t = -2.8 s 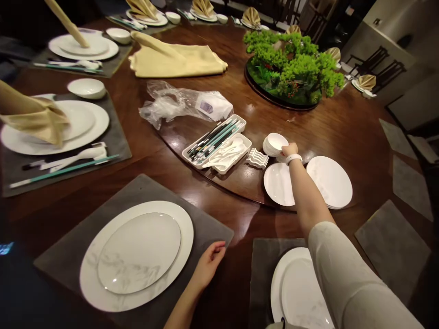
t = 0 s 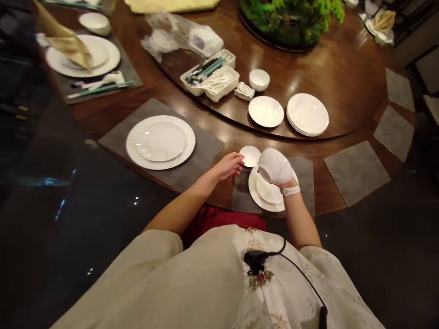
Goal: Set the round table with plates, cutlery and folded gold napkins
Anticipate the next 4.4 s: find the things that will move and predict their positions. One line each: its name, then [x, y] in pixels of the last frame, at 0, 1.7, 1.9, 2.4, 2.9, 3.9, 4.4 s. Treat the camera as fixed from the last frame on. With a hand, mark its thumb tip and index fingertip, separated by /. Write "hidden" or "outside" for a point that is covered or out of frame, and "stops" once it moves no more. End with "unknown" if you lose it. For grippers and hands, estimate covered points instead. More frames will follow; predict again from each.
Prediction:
small white bowl: [274, 166] [146, 104] stops
white chopstick rest: hidden [243, 92] [237, 93] [205, 137] [210, 151] [214, 153] [209, 152]
white chopstick rest: hidden [243, 94] [238, 96] [210, 140] [230, 165] [239, 171] [282, 181]
right hand: [264, 160]/[259, 163] [245, 98]/[244, 96] [235, 99]/[239, 98] [200, 134]/[211, 138] [227, 158]/[232, 165] [236, 167]/[240, 169] [281, 180]/[285, 179]

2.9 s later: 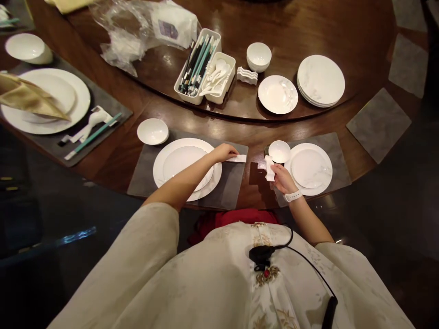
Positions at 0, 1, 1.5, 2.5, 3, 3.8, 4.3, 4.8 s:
white chopstick rest: [270, 168] [279, 171] [316, 164] [324, 152] [325, 153] [334, 148] stops
left hand: [238, 156]/[238, 157] [238, 156]/[239, 156] [234, 154]/[233, 149] [250, 172]/[244, 170] [255, 173]/[251, 172] [216, 81]/[215, 73] [222, 81]/[222, 75] [201, 87]/[201, 89]
right hand: [269, 164]/[272, 167] [280, 169]/[281, 169] [320, 164]/[321, 161] [336, 149]/[334, 145] [336, 149]/[335, 148] [315, 129]/[315, 132] [298, 132]/[299, 136] [297, 139]/[297, 142]

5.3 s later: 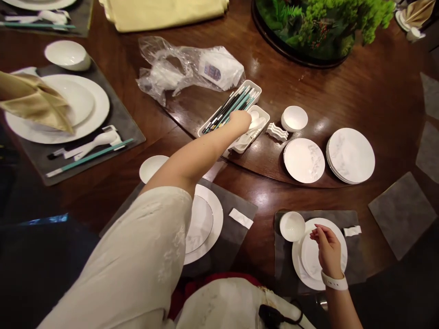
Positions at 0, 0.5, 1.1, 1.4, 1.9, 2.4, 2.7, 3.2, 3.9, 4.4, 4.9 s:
white ceramic spoon: hidden [240, 130] [255, 240] [248, 266] [233, 238] [235, 227] [235, 231] stops
white ceramic spoon: hidden [242, 130] [267, 232] [260, 270] [266, 300] [272, 327] outside outside [321, 300] [354, 240] [352, 236]
left hand: [249, 133]/[245, 123] [245, 124]/[243, 121] [249, 247]/[253, 240] [248, 284]/[246, 275] [229, 249]/[229, 241] [230, 234]/[230, 229] [229, 230]/[228, 220] [231, 212]/[238, 204] [230, 217]/[231, 203] [214, 246]/[212, 220] [225, 244]/[221, 227]
right hand: [317, 228]/[315, 226] [312, 226]/[310, 225] [261, 223]/[267, 208] [254, 249]/[259, 236] [261, 276]/[265, 255] [266, 297]/[265, 271] [270, 301]/[268, 271] [274, 312]/[271, 276] [318, 282]/[317, 261] [350, 242]/[352, 234] [347, 240]/[352, 230]

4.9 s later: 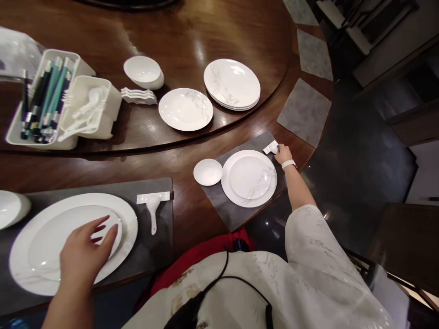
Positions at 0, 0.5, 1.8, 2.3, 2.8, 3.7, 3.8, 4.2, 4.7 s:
pair of black chopsticks: hidden hidden hidden hidden hidden hidden [33, 98] [83, 110] [132, 120]
pair of black chopsticks: hidden hidden hidden hidden [28, 96] [84, 118] [83, 119] [90, 116] [130, 118]
left hand: [119, 223]/[118, 213] [122, 219]/[122, 213] [39, 118]/[35, 116] [55, 124]/[40, 118] [23, 94]/[42, 101] [60, 123]/[59, 120] [61, 124]/[60, 123] [70, 137]/[84, 140] [48, 57]/[56, 58]
right hand: [277, 155]/[278, 146] [272, 150]/[268, 147] [231, 157]/[236, 150] [223, 163]/[228, 157] [191, 164]/[199, 159] [55, 111]/[76, 127] [51, 112]/[73, 128] [59, 99]/[85, 117] [117, 115]/[134, 130]

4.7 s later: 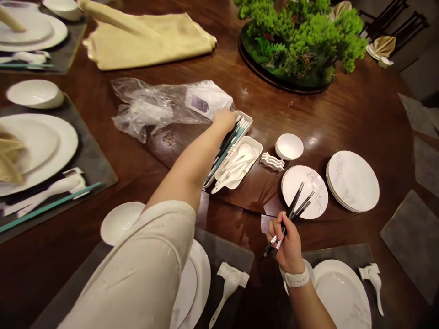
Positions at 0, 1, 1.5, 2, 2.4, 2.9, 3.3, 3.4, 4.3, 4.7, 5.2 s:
pair of black chopsticks: [289, 222] [294, 225] [298, 237] [308, 297] outside [282, 326] [273, 299] [277, 297] [289, 328] outside outside
pair of black chopsticks: [288, 218] [291, 223] [298, 228] [308, 289] outside [285, 327] [275, 299] [278, 297] outside outside outside
pair of teal chopsticks: hidden [234, 138] [229, 130] hidden hidden hidden outside outside outside outside outside
pair of teal chopsticks: hidden [233, 139] [228, 131] [317, 276] outside outside [261, 308] [263, 305] outside outside outside
left hand: [235, 120]/[235, 118] [242, 120]/[234, 114] [248, 101]/[241, 99] outside outside outside outside outside outside outside outside
right hand: [282, 213]/[279, 224] [286, 218]/[283, 227] [291, 223]/[287, 234] unknown

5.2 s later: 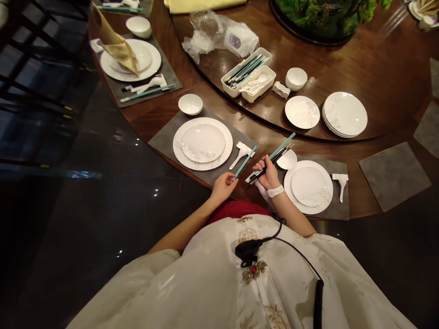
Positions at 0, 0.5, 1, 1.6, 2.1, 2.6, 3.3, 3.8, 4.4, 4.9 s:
pair of black chopsticks: [271, 165] [271, 160] [268, 160] [263, 161] [257, 161] [260, 162] [233, 155] [229, 161] stops
pair of black chopsticks: [272, 166] [276, 158] [273, 157] [266, 159] [263, 159] [262, 159] [273, 169] [273, 171] [278, 173] [291, 182]
pair of teal chopsticks: [272, 157] [280, 148] [277, 149] [265, 149] [260, 148] [262, 149] [276, 161] [276, 162] [277, 168] [289, 175]
left hand: [237, 181]/[236, 180] [249, 176]/[251, 170] [249, 177]/[251, 173] [252, 183]/[249, 182] [252, 185]/[247, 186] [251, 184]/[247, 183] [231, 174]/[227, 174] [224, 174]/[221, 171] [219, 175]/[218, 171] [218, 175]/[218, 171]
right hand: [266, 150]/[263, 160] [266, 146]/[264, 159] [262, 150]/[262, 161] [251, 157]/[254, 165] [245, 162]/[250, 167] [245, 161]/[251, 166] [266, 159]/[268, 169] [267, 159]/[268, 170] [272, 166]/[268, 168] [285, 176]/[280, 177]

